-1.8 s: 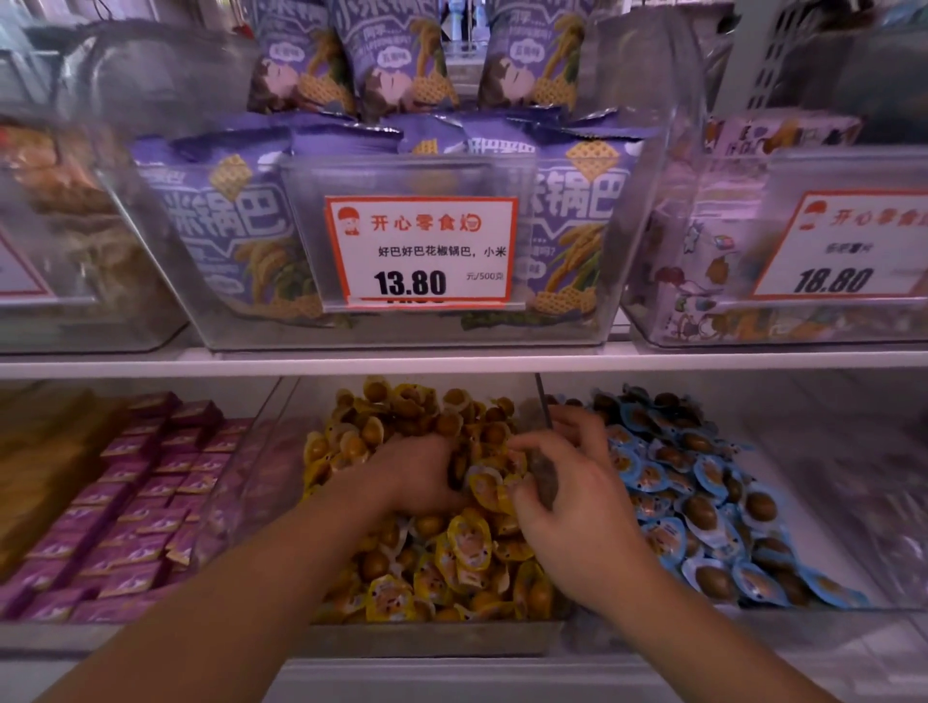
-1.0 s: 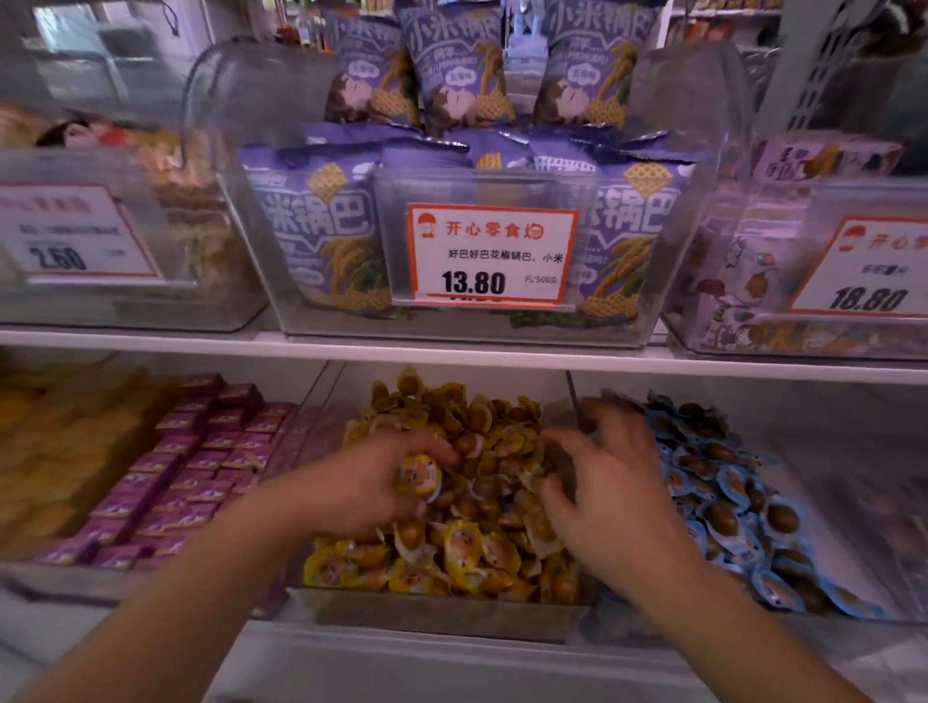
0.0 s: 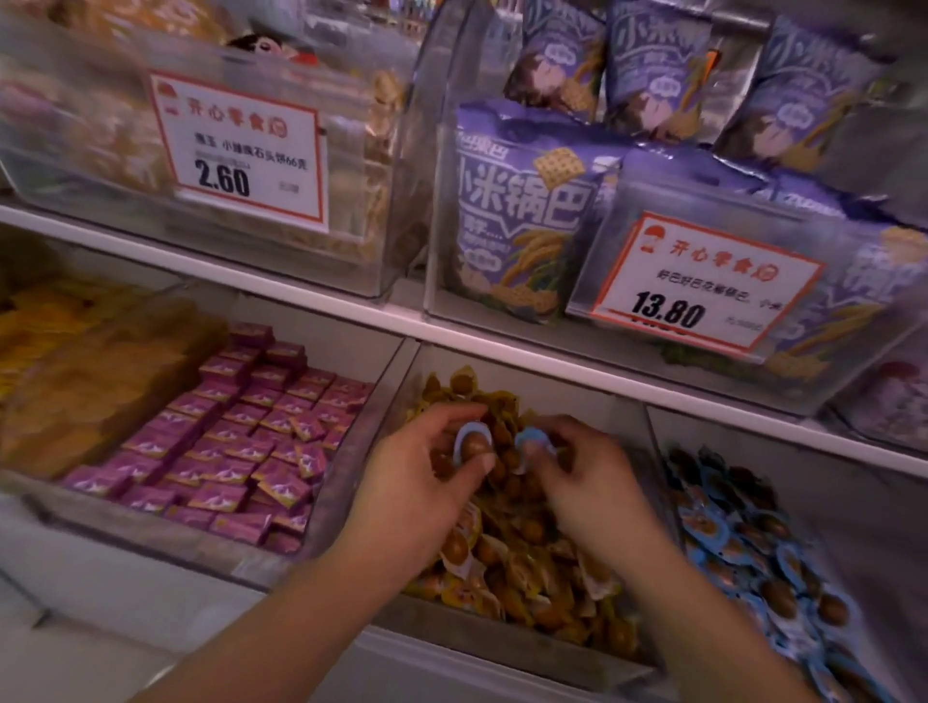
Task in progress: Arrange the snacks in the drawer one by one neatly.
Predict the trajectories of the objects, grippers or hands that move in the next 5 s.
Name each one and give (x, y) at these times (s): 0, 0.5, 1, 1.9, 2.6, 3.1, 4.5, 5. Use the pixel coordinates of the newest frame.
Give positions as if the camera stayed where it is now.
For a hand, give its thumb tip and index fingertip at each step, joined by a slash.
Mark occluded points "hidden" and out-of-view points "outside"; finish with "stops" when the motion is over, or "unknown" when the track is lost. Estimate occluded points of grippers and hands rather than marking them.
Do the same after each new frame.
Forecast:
pile of yellow egg snack packets: (508, 522) (508, 522) (506, 487) (495, 492) (487, 488) (494, 476) (503, 510) (513, 500)
blue egg snack packet: (473, 444) (688, 495) hidden hidden hidden hidden hidden hidden
blue egg snack packet: (534, 444) (729, 490) hidden hidden hidden hidden hidden hidden
left hand: (488, 457)/(488, 412) (651, 528)/(647, 455) (609, 612)/(620, 512) (551, 533)/(563, 502) (582, 557)/(604, 497) (566, 546)/(604, 510) (472, 440)/(478, 412) (524, 579)/(521, 528)
right hand: (528, 443)/(521, 440) (678, 475)/(661, 465) (634, 502)/(629, 463) (640, 505)/(621, 473) (646, 512)/(621, 471) (636, 509)/(619, 473) (629, 442)/(625, 423) (642, 482)/(613, 451)

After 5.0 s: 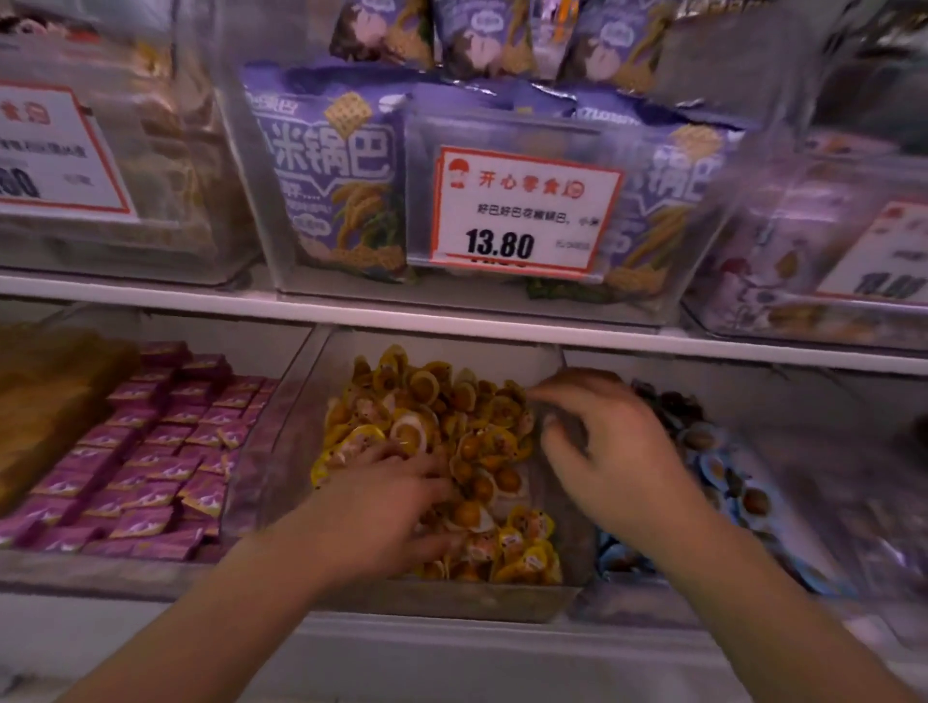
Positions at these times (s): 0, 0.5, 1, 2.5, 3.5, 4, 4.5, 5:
blue egg snack packet: hidden hidden hidden hidden hidden hidden (454, 529) (450, 483)
left hand: (460, 535)/(460, 490) (466, 427)/(479, 406) (461, 512)/(487, 472) (470, 509)/(480, 472) (448, 547)/(461, 477) (476, 534)/(477, 505) (469, 479)/(468, 463) (482, 503)/(456, 486)
right hand: (549, 422)/(522, 398) (526, 427)/(504, 415) (527, 423)/(507, 414) (625, 442)/(611, 421) (553, 456)/(535, 452) stops

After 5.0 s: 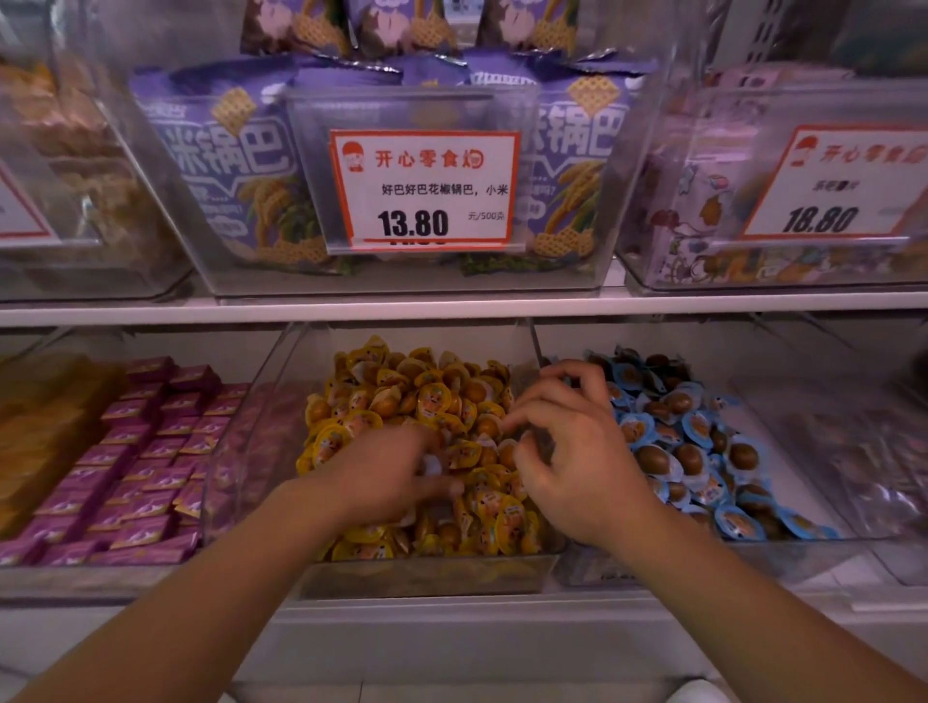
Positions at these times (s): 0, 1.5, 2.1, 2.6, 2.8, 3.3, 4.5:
pile of yellow egg snack packets: (423, 446) (428, 451) (414, 447) (422, 445) (414, 443) (419, 450) (364, 475)
blue egg snack packet: (431, 467) (536, 378) hidden hidden hidden hidden hidden
left hand: (464, 483)/(440, 470) (441, 424)/(458, 395) (516, 547)/(523, 505) (451, 478)/(465, 463) (487, 518)/(490, 499) (457, 492)/(458, 452) (261, 467)/(277, 433)
right hand: (520, 433)/(503, 433) (520, 395)/(515, 360) (547, 401)/(526, 383) (531, 420)/(501, 416) (530, 422)/(499, 417) (528, 427)/(504, 423) (397, 442)/(405, 494)

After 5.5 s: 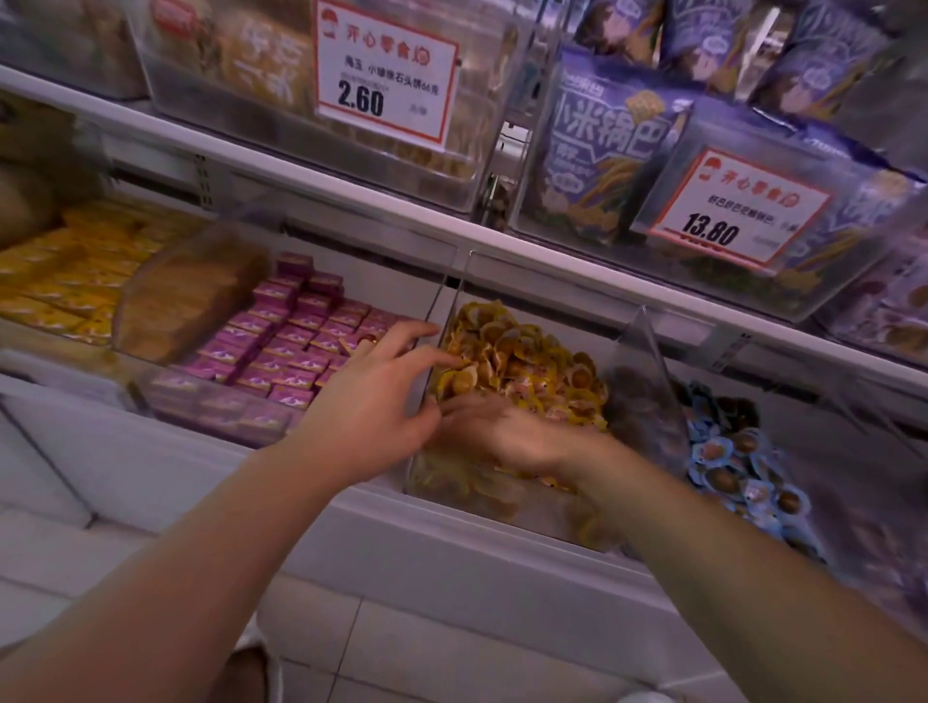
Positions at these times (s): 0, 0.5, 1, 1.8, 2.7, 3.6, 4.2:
blue egg snack packet: hidden hidden hidden hidden hidden (391, 309) (400, 326)
left hand: (436, 405)/(456, 364) (437, 402)/(458, 363) (435, 403)/(456, 362) (438, 399)/(456, 362) (439, 393)/(455, 363) (410, 298)/(420, 293) (419, 309)/(434, 300)
right hand: (457, 434)/(430, 437) (512, 420)/(519, 434) (553, 459)/(525, 462) (506, 453)/(503, 424) (495, 448)/(493, 433) (462, 439)/(435, 398) (476, 416)/(456, 393)

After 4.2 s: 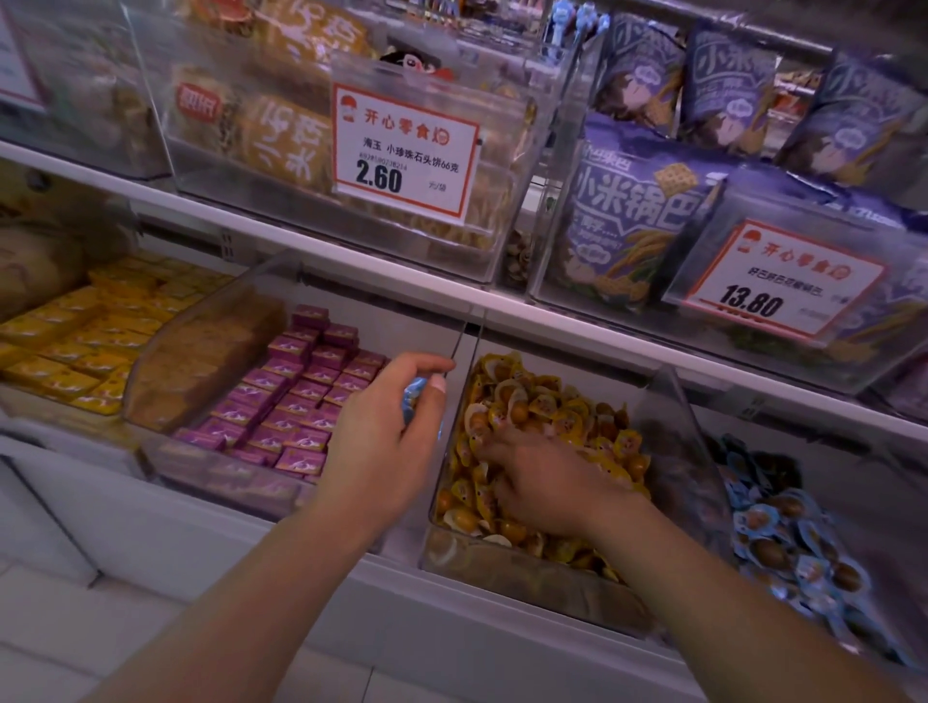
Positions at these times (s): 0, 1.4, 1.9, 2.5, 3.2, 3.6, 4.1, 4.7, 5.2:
pile of yellow egg snack packets: (539, 461) (558, 485) (538, 478) (540, 471) (540, 478) (532, 477) (567, 473) stops
blue egg snack packet: (416, 394) hidden (427, 378) (439, 381) (455, 392) (453, 390) (519, 432) (753, 511) hidden
blue egg snack packet: hidden (527, 443) (444, 363) (453, 367) (469, 378) (468, 376) (532, 414) (769, 539) hidden
blue egg snack packet: hidden hidden hidden hidden hidden hidden (599, 410) (755, 495) hidden
left hand: (436, 376)/(452, 366) (544, 444)/(523, 423) (465, 358)/(463, 382) (469, 363)/(467, 382) (489, 378)/(485, 391) (486, 376)/(478, 385) (550, 416)/(541, 393) (651, 487)/(647, 429) (597, 471)/(609, 469)
right hand: (496, 479)/(474, 452) (551, 399)/(524, 435) (504, 469)/(501, 421) (545, 452)/(521, 442) (554, 496)/(543, 474) (513, 465)/(497, 437) (608, 408)/(584, 418) (746, 492)/(738, 456) (904, 519)/(869, 506)

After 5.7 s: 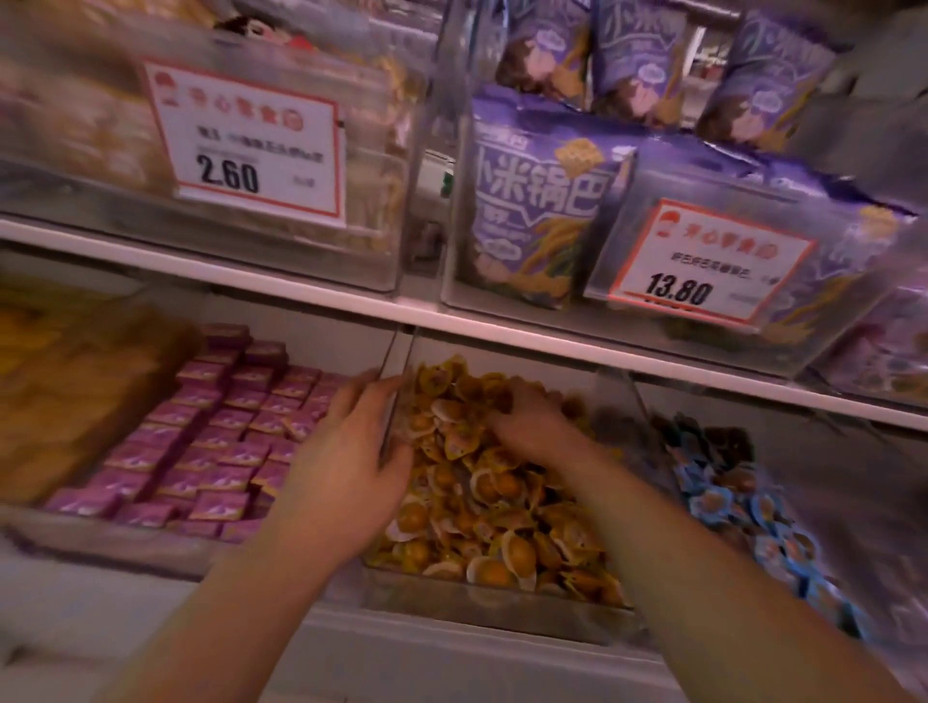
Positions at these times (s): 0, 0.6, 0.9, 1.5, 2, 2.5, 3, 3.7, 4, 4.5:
pile of yellow egg snack packets: (490, 486) (486, 492) (494, 492) (481, 496) (491, 496) (503, 505) (473, 496) (479, 492) (477, 481) (482, 484)
right hand: (475, 413)/(491, 397) (450, 514)/(420, 456) (490, 453)/(467, 427) (456, 372)/(450, 395) (451, 490)/(423, 491) (526, 400)/(534, 413) (480, 401)/(452, 426) (536, 386)/(508, 429) (537, 502)/(529, 549) (468, 452)/(439, 497)

